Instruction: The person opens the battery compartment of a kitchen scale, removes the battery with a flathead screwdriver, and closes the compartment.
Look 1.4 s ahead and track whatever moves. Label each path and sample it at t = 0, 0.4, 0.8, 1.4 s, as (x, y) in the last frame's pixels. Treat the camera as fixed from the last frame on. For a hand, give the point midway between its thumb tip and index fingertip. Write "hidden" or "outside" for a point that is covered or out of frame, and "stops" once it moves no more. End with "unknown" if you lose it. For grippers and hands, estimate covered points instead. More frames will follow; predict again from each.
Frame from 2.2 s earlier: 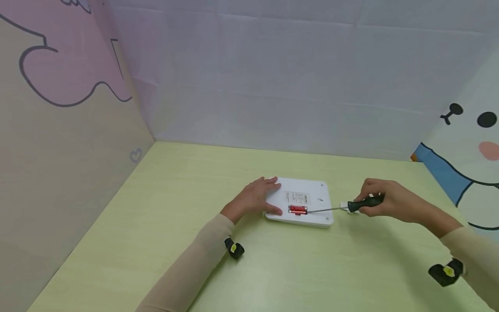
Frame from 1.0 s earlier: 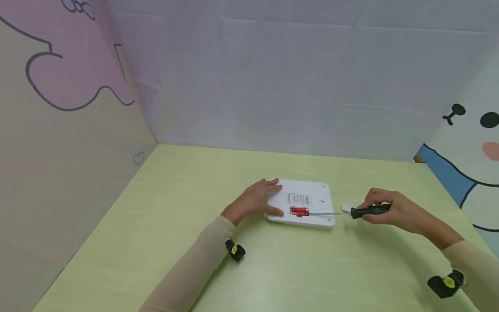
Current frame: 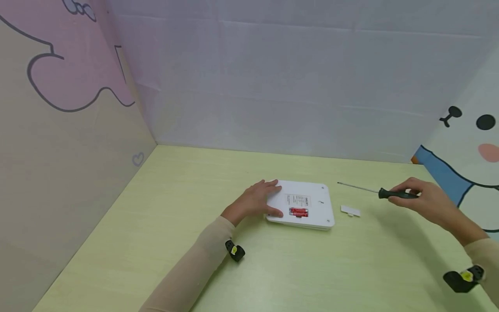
screwdriver with dark green handle: (381, 193) (394, 198) (390, 202) (389, 204)
right hand: (388, 197) (399, 203) (396, 206) (393, 210)

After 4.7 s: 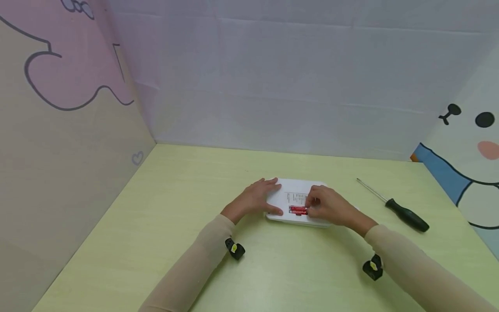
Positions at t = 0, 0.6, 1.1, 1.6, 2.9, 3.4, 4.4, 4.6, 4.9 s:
red battery: (299, 208) (299, 209) (299, 209) (299, 209) (315, 203) (347, 202) (378, 214) stops
right hand: (307, 210) (307, 209) (308, 210) (307, 211) (324, 206) (354, 206) (382, 222) stops

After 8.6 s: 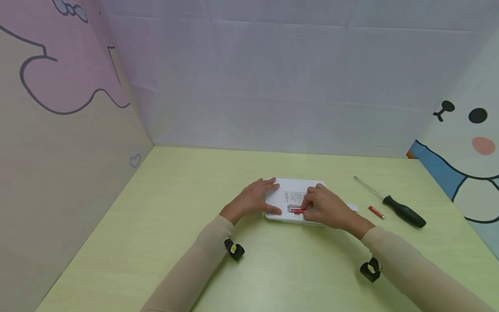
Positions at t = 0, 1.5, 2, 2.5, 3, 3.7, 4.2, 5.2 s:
red battery: (297, 211) (353, 202) (370, 212) (375, 215) (376, 214) (376, 214) hidden hidden
right hand: (303, 213) (357, 208) (372, 218) (379, 222) (381, 223) (381, 223) (355, 210) (348, 211)

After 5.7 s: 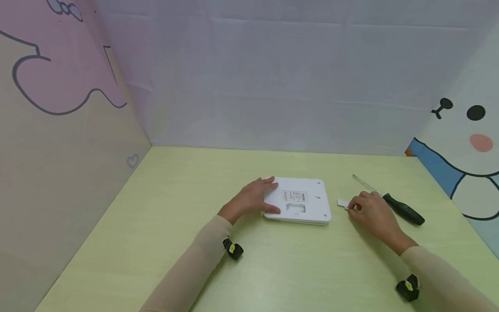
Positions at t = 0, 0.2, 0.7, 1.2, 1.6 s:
small white battery cover: (345, 204) (346, 204) (345, 204) (338, 202) (332, 201)
right hand: (348, 211) (349, 210) (349, 209) (343, 209) (338, 208)

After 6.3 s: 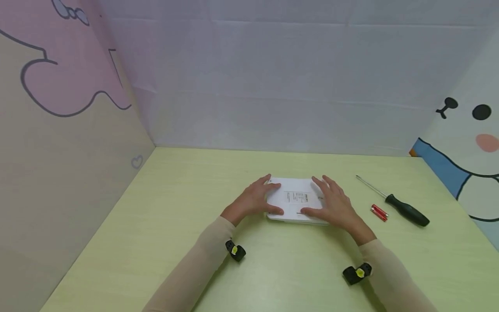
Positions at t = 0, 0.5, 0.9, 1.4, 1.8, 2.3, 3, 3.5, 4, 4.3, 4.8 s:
white kitchen scale: (300, 200) (300, 199) (299, 200) (300, 200) (303, 196) (305, 191) (307, 188) (304, 184) stops
left hand: (280, 198) (269, 186) (264, 194) (267, 195) (270, 193) (270, 188) (272, 185) (270, 179) stops
right hand: (307, 193) (328, 192) (327, 196) (328, 197) (331, 194) (334, 190) (333, 192) (332, 194) (331, 189) stops

